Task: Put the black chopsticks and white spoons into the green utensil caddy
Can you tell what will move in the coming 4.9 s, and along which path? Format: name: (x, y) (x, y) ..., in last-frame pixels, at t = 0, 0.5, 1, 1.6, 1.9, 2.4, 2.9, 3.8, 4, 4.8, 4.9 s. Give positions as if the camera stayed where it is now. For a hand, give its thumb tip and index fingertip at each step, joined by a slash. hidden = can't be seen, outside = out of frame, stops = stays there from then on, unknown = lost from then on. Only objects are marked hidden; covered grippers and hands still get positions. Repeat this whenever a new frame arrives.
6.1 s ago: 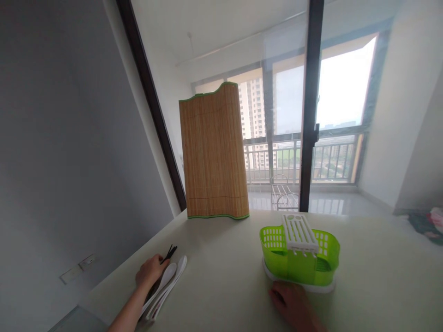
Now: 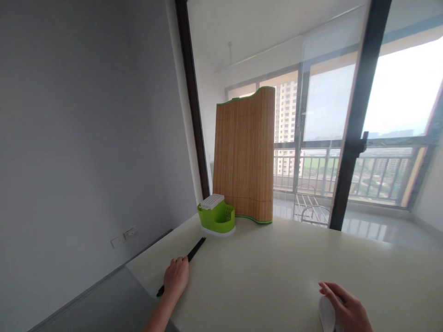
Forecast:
green utensil caddy: (217, 218) (217, 218) (217, 218) (216, 215) (230, 225) (291, 244) (320, 255) (324, 259) stops
pair of black chopsticks: (184, 264) (270, 296) (304, 302) (304, 302) (304, 302) hidden hidden (307, 320) (307, 322) (280, 298) (282, 292)
left hand: (184, 265)/(187, 263) (256, 311)/(262, 298) unknown
right hand: (322, 287)/(318, 287) (320, 288)/(318, 292) (318, 286)/(317, 295) (316, 277)/(315, 290) (315, 277)/(314, 289) (313, 279)/(313, 290) unknown

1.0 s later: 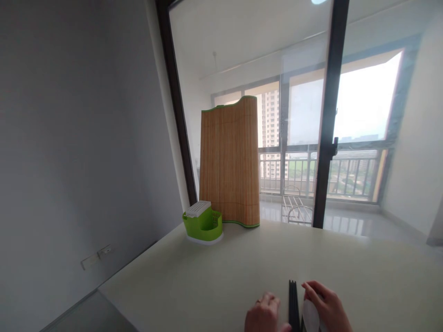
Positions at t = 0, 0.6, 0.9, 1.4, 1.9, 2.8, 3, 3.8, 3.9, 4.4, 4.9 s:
green utensil caddy: (203, 225) (203, 222) (218, 231) (278, 245) (303, 254) (306, 257) stops
pair of black chopsticks: (291, 307) (291, 307) (291, 307) hidden hidden (294, 321) (294, 323) (268, 301) (268, 295) (282, 283) (281, 285)
right hand: (303, 285)/(303, 294) (301, 276)/(300, 289) (300, 276)/(299, 288) (298, 278)/(299, 289) unknown

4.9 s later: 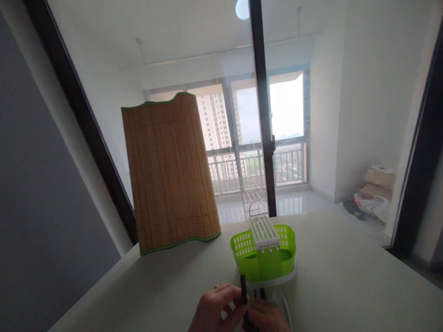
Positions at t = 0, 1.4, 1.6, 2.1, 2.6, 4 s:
pair of black chopsticks: (245, 304) (249, 237) stops
pair of black chopsticks: (255, 297) (255, 297) outside outside (226, 329) (238, 232)
left hand: (243, 302)/(247, 305) (246, 294)/(246, 295) outside/(254, 323) outside outside (235, 221)/(235, 219)

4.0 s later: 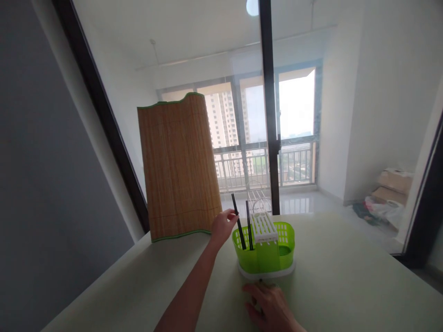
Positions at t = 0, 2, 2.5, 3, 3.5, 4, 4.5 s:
pair of black chopsticks: hidden hidden (239, 289) (237, 254) (236, 223) (243, 229) (244, 229)
right hand: (253, 306)/(242, 292) (244, 324)/(240, 322) (237, 324)/(241, 325) unknown

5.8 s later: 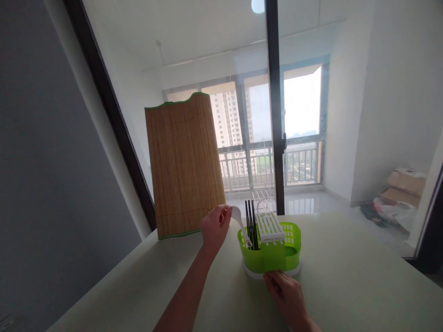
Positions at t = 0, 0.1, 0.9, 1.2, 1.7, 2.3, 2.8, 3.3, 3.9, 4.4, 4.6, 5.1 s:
white spoon: (242, 225) (243, 224) (246, 233) (246, 234) (246, 234) (246, 234) (246, 234) (246, 234) (246, 234) (246, 234) hidden hidden
white spoon: (289, 313) (289, 313) (289, 313) (289, 313) (277, 304) (269, 299) (269, 299) (255, 285) (248, 232) stops
white spoon: hidden hidden hidden hidden hidden hidden (273, 298) (273, 291) (267, 298) (266, 297) (265, 298) (262, 310)
left hand: (230, 210)/(228, 211) (235, 208)/(234, 209) (240, 227)/(238, 223) (265, 275)/(265, 270) (270, 288)/(272, 293) (259, 277)/(260, 287) (260, 278)/(260, 289) (241, 259)/(241, 268) (245, 217)/(242, 221) (244, 238)/(243, 236) (251, 274)/(249, 266) (254, 286)/(254, 295)
right hand: (268, 277)/(266, 283) (268, 277)/(266, 283) (271, 271)/(269, 277) (282, 261)/(281, 273) (269, 271)/(269, 281) (266, 279)/(264, 281) (271, 276)/(265, 278) (273, 270)/(268, 272) (267, 277)/(263, 279) (265, 276)/(261, 277) (264, 279)/(259, 277) (259, 289)/(253, 288)

